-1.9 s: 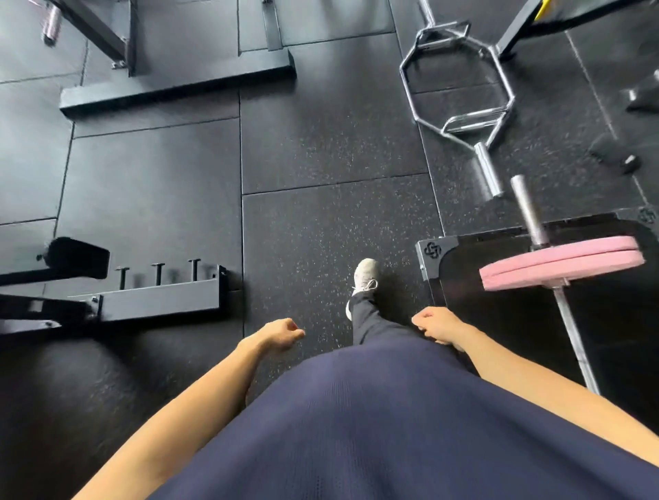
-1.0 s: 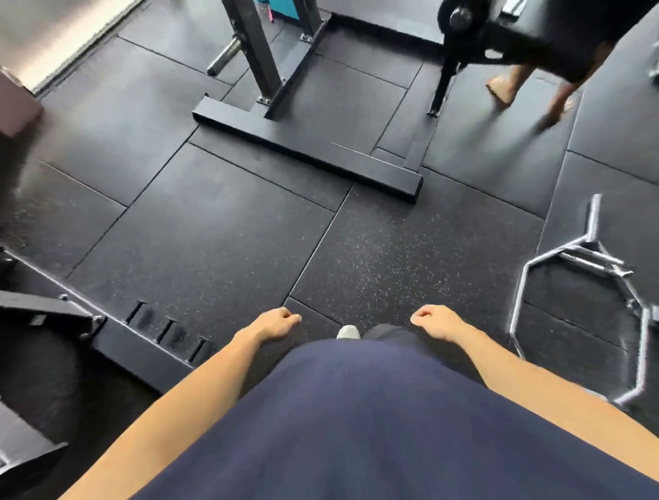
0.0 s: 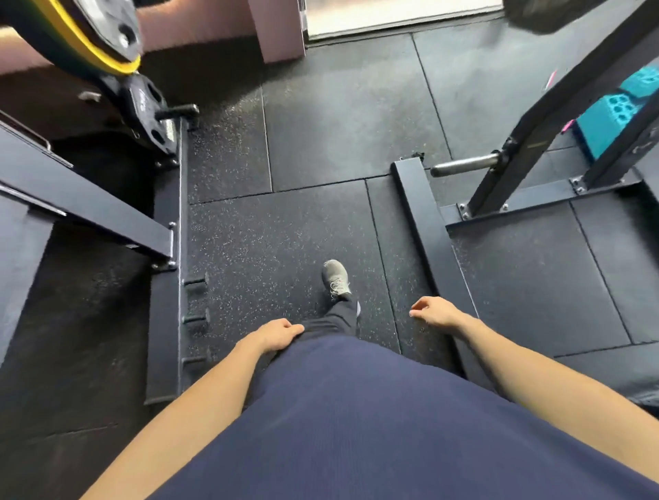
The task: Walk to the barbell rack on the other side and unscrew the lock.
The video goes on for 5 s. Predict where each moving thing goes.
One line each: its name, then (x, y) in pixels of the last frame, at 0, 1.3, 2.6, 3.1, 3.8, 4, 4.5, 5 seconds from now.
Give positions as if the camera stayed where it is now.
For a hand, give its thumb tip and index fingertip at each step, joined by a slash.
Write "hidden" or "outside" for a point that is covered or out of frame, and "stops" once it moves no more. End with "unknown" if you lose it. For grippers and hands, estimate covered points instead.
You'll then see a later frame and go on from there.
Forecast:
left hand: (303, 321)/(294, 333) (210, 137)/(213, 158) unknown
right hand: (409, 308)/(412, 308) (241, 85)/(245, 94) unknown

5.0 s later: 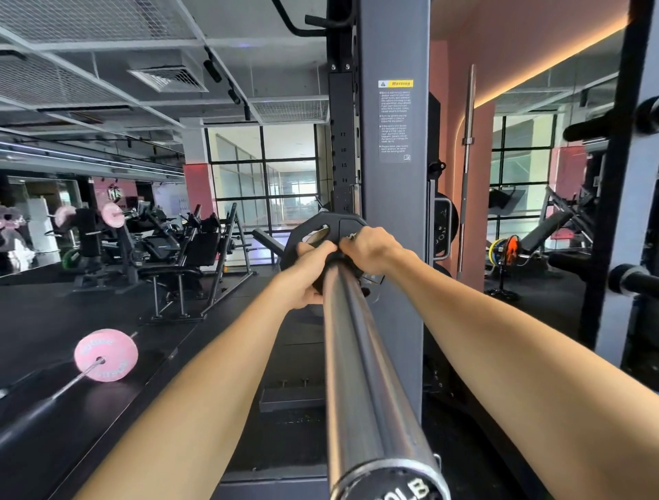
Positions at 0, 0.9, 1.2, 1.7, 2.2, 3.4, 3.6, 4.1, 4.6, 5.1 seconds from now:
black barbell lock collar: (339, 264) (336, 263) (341, 276) (369, 367) (394, 499) outside (96, 499) (140, 437) (193, 450) (208, 471)
left hand: (339, 246)/(329, 256) (336, 256)/(340, 267) (336, 267)/(345, 286) (350, 346)/(381, 363) outside outside outside/(56, 488) (105, 496)/(124, 420) (178, 476)/(186, 430) (196, 490)/(203, 449)
right hand: (343, 239)/(353, 253) (362, 247)/(369, 271) (372, 257)/(377, 290) (419, 316)/(438, 396) (521, 431)/outside outside (144, 460)/(128, 490) (164, 411)/(158, 436) (211, 435)/(209, 445) (222, 459)/(221, 464)

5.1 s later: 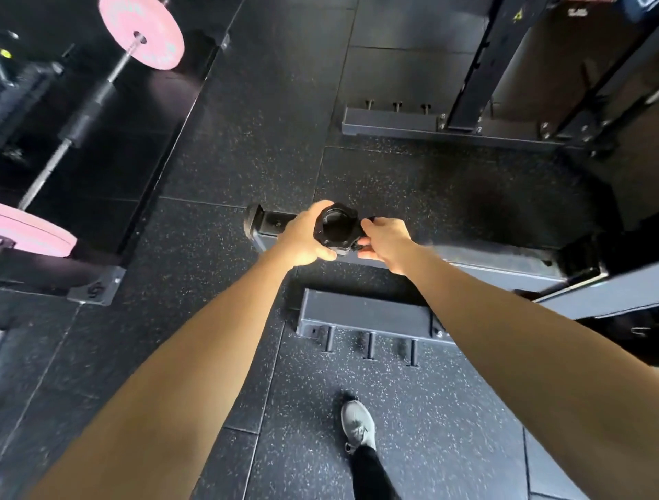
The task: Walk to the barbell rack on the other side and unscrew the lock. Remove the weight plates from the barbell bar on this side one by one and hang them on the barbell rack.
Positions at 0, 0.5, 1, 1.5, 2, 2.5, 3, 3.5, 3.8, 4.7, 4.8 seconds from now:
left hand: (337, 261)/(334, 207) (338, 268)/(318, 201) (373, 476)/(346, 357) unknown
right hand: (365, 225)/(360, 228) (375, 216)/(387, 202) (439, 400)/(452, 322) unknown

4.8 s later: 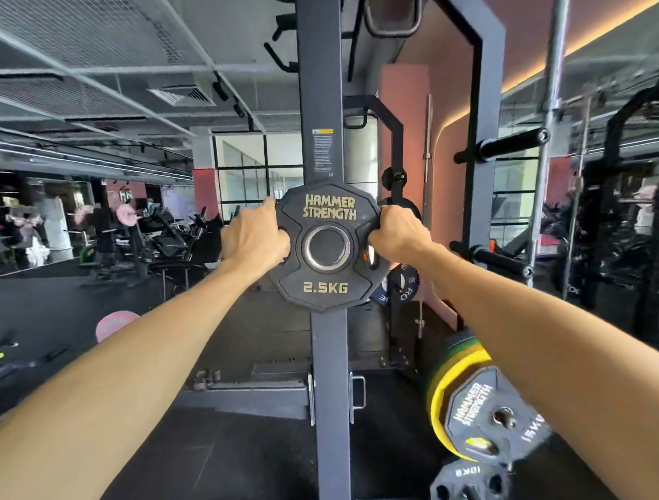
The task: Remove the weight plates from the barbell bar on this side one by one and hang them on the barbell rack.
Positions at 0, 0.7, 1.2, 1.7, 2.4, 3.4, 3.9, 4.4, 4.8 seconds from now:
black 2.5 kg Hammer Strength plate: (327, 246) (503, 230) (543, 216) (555, 196) (536, 136) (488, 151) (491, 151) stops
left hand: (268, 234)/(270, 208) (463, 216)/(462, 201) (508, 200)/(505, 187) (527, 181)/(525, 172) (514, 123)/(514, 117) (468, 141)/(466, 134) (470, 145)/(465, 141) (479, 211)/(462, 206) (471, 223)/(449, 214)
right hand: (380, 232)/(377, 232) (566, 220)/(569, 222) (596, 207)/(600, 211) (599, 184)/(603, 186) (571, 126)/(567, 130) (512, 143)/(509, 144) (513, 146)/(518, 144) (512, 209)/(511, 207) (498, 223)/(489, 214)

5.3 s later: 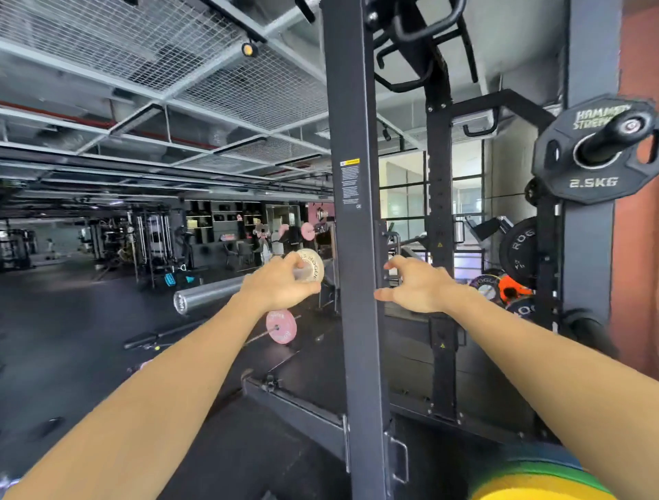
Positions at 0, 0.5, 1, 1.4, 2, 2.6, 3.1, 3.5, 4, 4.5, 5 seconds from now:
cream 0.5 kg Rogue plate: (308, 268) (308, 268) (308, 268) (308, 268) (308, 268) (285, 275) (224, 294) (188, 296) (241, 289) (439, 283) (611, 270)
left hand: (312, 285)/(296, 266) (146, 286)/(145, 269) (205, 264)/(204, 255) (256, 260)/(259, 255) (294, 263)/(299, 257) (273, 266)/(276, 267) (208, 280)/(211, 280) (169, 282)/(175, 279) (227, 269)/(227, 269) (411, 257)/(410, 258) (565, 239)/(556, 246)
right hand: (366, 290)/(377, 266) (199, 272)/(222, 261) (245, 264)/(261, 263) (296, 268)/(313, 267) (309, 264)/(320, 264) (287, 273)/(288, 275) (222, 293)/(233, 295) (178, 301)/(198, 302) (229, 296)/(251, 298) (441, 293)/(461, 296) (648, 278)/outside

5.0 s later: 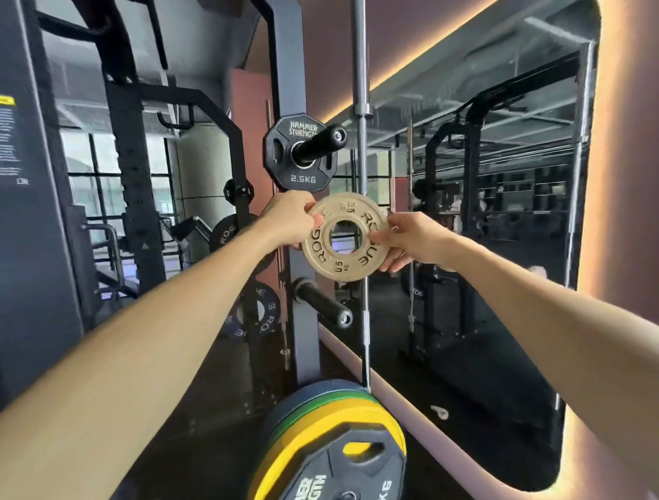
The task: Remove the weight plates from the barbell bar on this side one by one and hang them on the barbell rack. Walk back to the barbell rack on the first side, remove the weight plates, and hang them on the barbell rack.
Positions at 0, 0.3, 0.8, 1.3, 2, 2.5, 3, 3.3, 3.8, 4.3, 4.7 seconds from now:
cream 0.5 kg Rogue plate: (346, 237) (366, 226) (343, 148) (323, 143) (302, 156) (299, 160) (299, 160) (299, 160) hidden hidden hidden
left hand: (319, 215)/(316, 221) (344, 209)/(342, 211) (323, 121)/(321, 124) (307, 122)/(305, 125) (285, 145)/(272, 131) (291, 183)/(277, 167) (288, 284)/(264, 276) (256, 430)/(217, 428) outside unknown
right hand: (371, 237)/(375, 239) (393, 223)/(395, 226) (373, 143)/(371, 149) (348, 137)/(349, 146) (319, 154)/(327, 171) (320, 176)/(328, 179) (301, 277)/(301, 271) (282, 407)/(272, 391) outside outside unknown

